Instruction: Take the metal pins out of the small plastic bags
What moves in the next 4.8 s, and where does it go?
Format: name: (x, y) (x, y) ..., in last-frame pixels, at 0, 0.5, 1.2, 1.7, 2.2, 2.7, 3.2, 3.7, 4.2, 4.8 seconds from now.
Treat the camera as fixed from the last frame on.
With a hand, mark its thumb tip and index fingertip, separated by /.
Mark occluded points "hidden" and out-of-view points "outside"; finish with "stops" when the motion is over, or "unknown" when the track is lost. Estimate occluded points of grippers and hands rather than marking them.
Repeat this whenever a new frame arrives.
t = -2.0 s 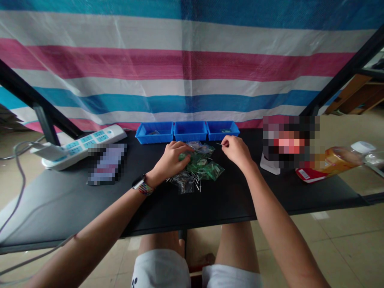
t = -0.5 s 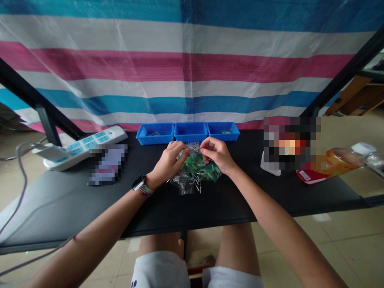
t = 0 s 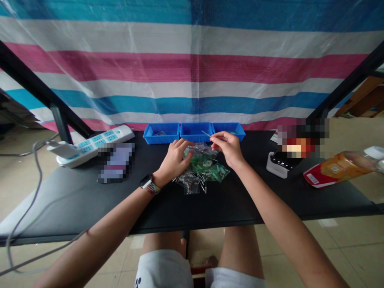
small clear plastic bag: hidden hidden (197, 148) (198, 147) (199, 143) (199, 148) (199, 148) (169, 127) hidden hidden
left hand: (193, 150)/(195, 149) (195, 154)/(199, 153) (196, 156)/(200, 152) (192, 150)/(196, 148) (196, 149)/(197, 149) (197, 148)/(195, 147) (194, 148)/(198, 144) (172, 129)/(170, 134) (167, 134)/(168, 133) (176, 138)/(177, 137)
right hand: (210, 139)/(212, 138) (205, 153)/(203, 154) (203, 151)/(195, 146) (204, 145)/(199, 147) (203, 143)/(203, 138) (204, 145)/(200, 144) (202, 145)/(202, 148) (209, 144)/(208, 148) (208, 154)/(204, 155) (210, 153)/(210, 157)

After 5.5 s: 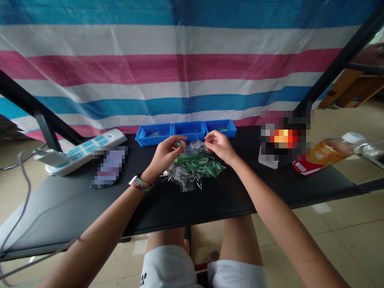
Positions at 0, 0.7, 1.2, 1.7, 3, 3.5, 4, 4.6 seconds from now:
thin metal pin: (202, 141) (192, 148) (193, 147) (193, 128) hidden hidden hidden hidden
small green plastic bag: hidden hidden hidden hidden (192, 156) (197, 149) (191, 146) (190, 145)
left hand: (187, 146)/(187, 141) (190, 148)/(187, 154) (190, 148)/(188, 149) (184, 144)/(184, 147) (188, 156)/(191, 152) (192, 156)/(198, 145) (186, 146)/(184, 145) (188, 148)/(189, 147)
right hand: (204, 143)/(207, 139) (194, 152)/(200, 148) (195, 146)/(198, 148) (199, 135)/(199, 132) (199, 159)/(196, 156) (196, 145)/(197, 143) (193, 144)/(193, 146) (197, 139)/(193, 142)

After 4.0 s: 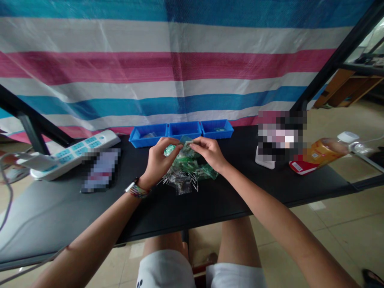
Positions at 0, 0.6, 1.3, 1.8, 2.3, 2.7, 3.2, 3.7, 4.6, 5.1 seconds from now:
small green plastic bag: (187, 147) (185, 147) (222, 122) (216, 130) stops
small clear plastic bag: hidden hidden hidden (190, 148) (185, 144) (186, 145) (185, 149) (147, 132) hidden hidden
left hand: (182, 147)/(180, 146) (184, 150)/(185, 148) (180, 156)/(185, 151) (182, 153)/(185, 154) (184, 148)/(181, 137) (183, 147)/(180, 146) (186, 149)/(183, 150) (144, 127)/(139, 131) (165, 138)/(164, 137) (184, 148)/(181, 151)
right hand: (189, 146)/(189, 147) (193, 140)/(189, 143) (226, 125)/(225, 121) (196, 151)/(190, 148) (190, 147)/(189, 140) (194, 152)/(184, 146) (188, 148)/(187, 146) (202, 142)/(199, 140) (195, 147)/(194, 148) (188, 148)/(192, 148)

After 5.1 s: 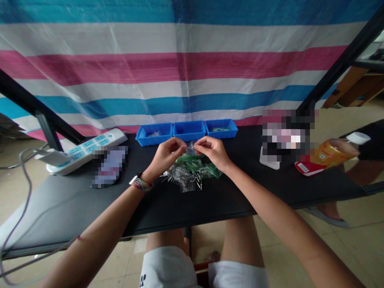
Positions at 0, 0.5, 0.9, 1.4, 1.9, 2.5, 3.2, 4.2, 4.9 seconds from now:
thin metal pin: (190, 147) (189, 145) (190, 145) (190, 146) (195, 126) hidden hidden hidden hidden
small green plastic bag: hidden hidden hidden hidden hidden hidden (192, 154) (188, 147) (188, 145)
left hand: (189, 147)/(185, 150) (185, 141)/(181, 151) (186, 145)/(183, 150) (187, 144)/(183, 150) (184, 146)/(183, 144) (184, 150)/(186, 149) (190, 158)/(192, 154) (188, 148)/(185, 139) (187, 146)/(182, 151)
right hand: (192, 146)/(196, 147) (193, 149)/(196, 148) (193, 146)/(197, 149) (193, 150)/(198, 148) (202, 133)/(201, 130) (201, 148)/(196, 148) (200, 152)/(195, 153) (193, 143)/(194, 143) (192, 146)/(192, 142)

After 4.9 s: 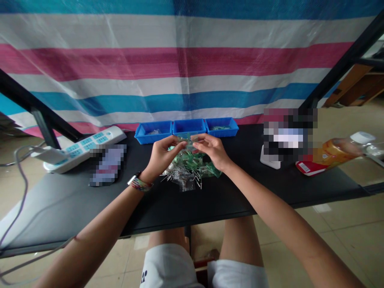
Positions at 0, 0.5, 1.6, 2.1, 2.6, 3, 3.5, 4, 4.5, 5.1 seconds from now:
small green plastic bag: (188, 144) (230, 119) (222, 127) (222, 127) (222, 127) (222, 127) (222, 127) (222, 127) hidden hidden
small clear plastic bag: hidden hidden (196, 145) (191, 147) (192, 147) (165, 128) hidden hidden hidden hidden
thin metal pin: hidden hidden hidden hidden hidden hidden hidden hidden (199, 143) (190, 142)
left hand: (187, 144)/(182, 150) (186, 147)/(187, 148) (188, 150)/(191, 138) (187, 147)/(188, 147) (189, 149)/(192, 147) (162, 127)/(162, 129) (152, 130)/(151, 122) (160, 132)/(163, 127) (169, 137)/(173, 133) (183, 146)/(187, 144)
right hand: (193, 145)/(192, 140) (230, 122)/(229, 120) (199, 139)/(199, 141) (192, 146)/(192, 143) (193, 143)/(195, 141) (206, 143)/(202, 145) (202, 150)/(193, 148) (205, 150)/(201, 151) (206, 141)/(200, 144) (197, 142)/(194, 139)

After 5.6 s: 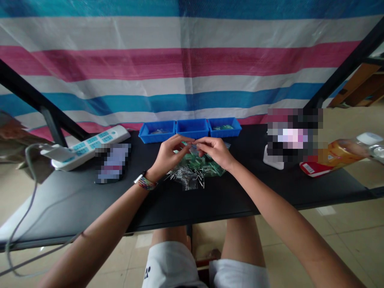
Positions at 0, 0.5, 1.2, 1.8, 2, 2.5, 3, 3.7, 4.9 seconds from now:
thin metal pin: (194, 143) (194, 143) (194, 143) (194, 144) (196, 125) hidden hidden hidden hidden
left hand: (193, 147)/(194, 143) (192, 145)/(189, 148) (191, 145)/(188, 146) (188, 142)/(186, 150) (185, 140)/(185, 147) (190, 153)/(196, 149) (190, 154)/(196, 151) (190, 154)/(197, 152) (189, 144)/(189, 145)
right hand: (195, 145)/(193, 146) (196, 145)/(197, 142) (198, 141)/(200, 147) (198, 144)/(202, 144) (202, 133)/(202, 130) (217, 144)/(210, 146) (223, 147)/(223, 146) (226, 141)/(220, 139) (197, 147)/(199, 146)

